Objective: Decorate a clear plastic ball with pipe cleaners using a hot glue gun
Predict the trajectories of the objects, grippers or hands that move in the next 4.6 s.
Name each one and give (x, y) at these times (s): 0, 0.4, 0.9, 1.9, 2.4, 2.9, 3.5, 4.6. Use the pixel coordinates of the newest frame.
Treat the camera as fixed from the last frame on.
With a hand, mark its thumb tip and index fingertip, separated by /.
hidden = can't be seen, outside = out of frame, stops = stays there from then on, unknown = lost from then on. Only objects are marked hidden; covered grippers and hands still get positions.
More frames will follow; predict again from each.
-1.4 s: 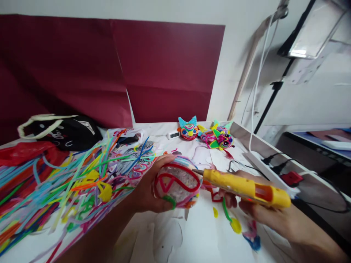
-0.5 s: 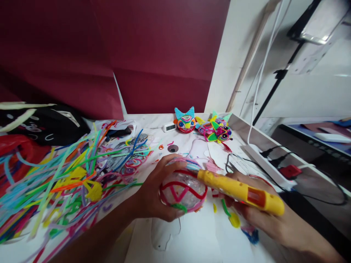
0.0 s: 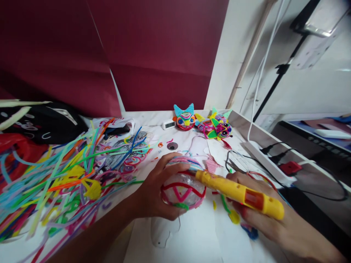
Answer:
clear plastic ball decorated with pipe cleaners: (183, 184) (183, 183) (182, 182) (182, 181) (181, 181) (179, 178) (169, 171) (163, 176)
yellow hot glue gun: (239, 193) (242, 192) (246, 191) (248, 190) (250, 190) (253, 192) (209, 214) (211, 210)
white paper sheet: (175, 237) (175, 237) (175, 237) (175, 237) (175, 237) (175, 237) (175, 237) (166, 234)
left hand: (182, 210)/(188, 167) (183, 211)/(188, 166) (183, 213)/(185, 164) (183, 213)/(183, 162) (181, 213)/(180, 162) (172, 206)/(173, 153) (159, 199)/(154, 141) (155, 218)/(153, 145)
right hand: (237, 208)/(235, 209) (237, 205)/(235, 206) (238, 202)/(242, 208) (239, 200)/(241, 206) (241, 201)/(233, 200) (238, 200)/(230, 181) (220, 215)/(203, 202) (158, 261)/(151, 222)

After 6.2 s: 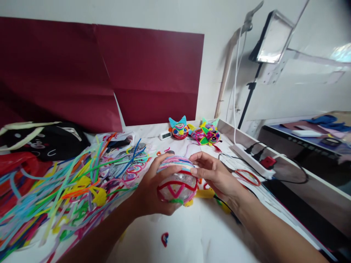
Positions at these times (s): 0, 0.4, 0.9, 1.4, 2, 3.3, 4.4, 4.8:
left hand: (179, 202)/(181, 169) (179, 201)/(181, 169) (180, 198)/(180, 167) (181, 200)/(180, 167) (181, 198)/(181, 166) (183, 203)/(184, 167) (178, 192)/(176, 161) (175, 195)/(173, 161)
right hand: (191, 172)/(192, 161) (190, 173)/(191, 161) (188, 169)/(187, 162) (188, 168)/(188, 164) (188, 166)/(189, 163) (184, 171)/(187, 167) (193, 164)/(188, 158) (192, 165)/(189, 161)

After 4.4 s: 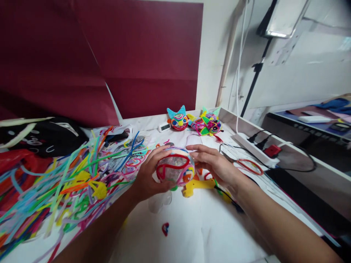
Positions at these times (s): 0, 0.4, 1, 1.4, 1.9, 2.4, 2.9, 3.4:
clear plastic ball decorated with pipe cleaners: (175, 167) (175, 168) (177, 171) (177, 171) (176, 172) (173, 169) (164, 160) (157, 161)
yellow hot glue gun: (196, 185) (196, 185) (196, 185) (196, 185) (196, 185) (196, 185) (190, 184) (196, 173)
left hand: (176, 185)/(172, 154) (172, 189)/(169, 153) (178, 191)/(175, 157) (178, 193)/(176, 158) (175, 194)/(172, 156) (166, 187)/(165, 151) (148, 164)/(153, 140) (147, 180)/(147, 140)
right hand: (191, 156)/(186, 149) (189, 157)/(187, 153) (189, 163)/(187, 155) (189, 164)/(188, 155) (189, 160)/(188, 155) (197, 147)/(190, 153) (200, 188)/(190, 180) (204, 180)/(195, 170)

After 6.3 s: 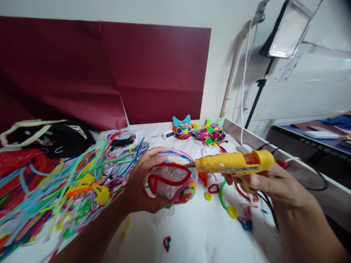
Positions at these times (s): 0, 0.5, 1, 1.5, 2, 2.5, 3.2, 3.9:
clear plastic ball decorated with pipe cleaners: (172, 177) (169, 175) (164, 169) (157, 163) (167, 173) (178, 178) (178, 181) (180, 183)
yellow hot glue gun: hidden hidden (243, 173) (188, 212) (191, 221) stops
left hand: (170, 206)/(167, 159) (164, 202)/(161, 155) (157, 196)/(153, 150) (150, 189)/(142, 144) (169, 200)/(161, 156) (180, 202)/(178, 169) (180, 202)/(180, 171) (181, 203)/(180, 166)

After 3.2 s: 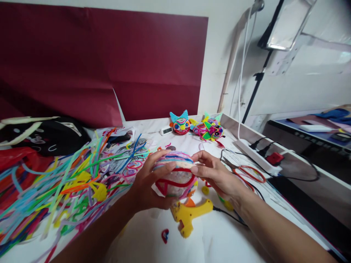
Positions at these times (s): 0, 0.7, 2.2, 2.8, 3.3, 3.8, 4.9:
clear plastic ball decorated with pipe cleaners: (175, 175) (177, 178) (181, 175) (189, 164) (194, 160) (194, 159) (193, 163)
left hand: (177, 196)/(176, 166) (178, 197)/(177, 161) (181, 185)/(181, 157) (190, 171)/(189, 145) (183, 153)/(195, 139) (180, 149)/(192, 139) (180, 163)/(190, 138)
right hand: (189, 169)/(194, 162) (189, 168)/(189, 169) (193, 163)/(190, 164) (200, 154)/(193, 154) (204, 150)/(196, 150) (207, 149)/(197, 147) (209, 152)/(199, 151)

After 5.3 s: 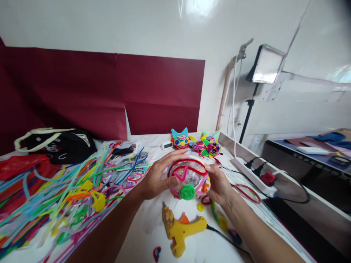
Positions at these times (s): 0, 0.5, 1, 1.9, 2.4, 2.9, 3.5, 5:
clear plastic ball decorated with pipe cleaners: (188, 178) (188, 178) (190, 165) (195, 175) (197, 178) (193, 173) (186, 164) (185, 175)
left hand: (179, 184)/(188, 158) (178, 187)/(188, 160) (188, 185)/(176, 146) (197, 209)/(180, 147) (199, 213)/(179, 149) (196, 207)/(178, 147) (180, 179)/(189, 162) (176, 180)/(182, 162)
right hand: (203, 168)/(203, 169) (204, 169)/(200, 167) (206, 161)/(197, 156) (216, 172)/(205, 158) (220, 174)/(207, 162) (214, 171)/(203, 161) (203, 162)/(201, 166) (196, 167)/(193, 164)

